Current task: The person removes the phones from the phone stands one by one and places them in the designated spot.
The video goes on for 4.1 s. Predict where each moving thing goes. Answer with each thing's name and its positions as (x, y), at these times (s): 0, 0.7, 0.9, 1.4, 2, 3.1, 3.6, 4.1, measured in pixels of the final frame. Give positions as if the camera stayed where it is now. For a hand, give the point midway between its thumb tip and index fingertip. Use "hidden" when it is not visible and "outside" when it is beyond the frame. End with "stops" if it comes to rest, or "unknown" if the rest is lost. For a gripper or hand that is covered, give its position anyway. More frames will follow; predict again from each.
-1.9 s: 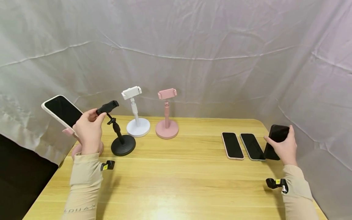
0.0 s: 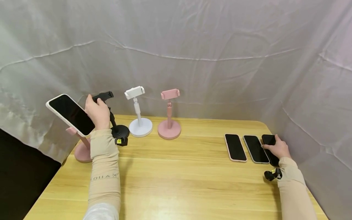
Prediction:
left hand: (95, 95) (100, 95) (96, 99) (91, 106) (83, 109) (71, 121) (75, 124) (76, 125)
right hand: (271, 139) (271, 141) (270, 142) (269, 141) (271, 133) (225, 123) (189, 120) (153, 118)

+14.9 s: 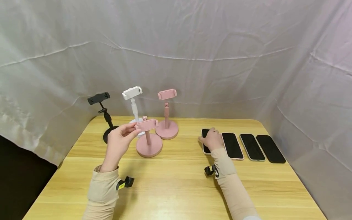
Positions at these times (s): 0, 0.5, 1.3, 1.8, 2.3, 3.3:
pink phone stand: (148, 137) (148, 137) (148, 137) (148, 138) (139, 144) (101, 147)
left hand: (140, 126) (140, 126) (138, 124) (137, 125) (123, 132) (80, 140)
right hand: (207, 133) (204, 131) (199, 127) (199, 126) (199, 126) (184, 134)

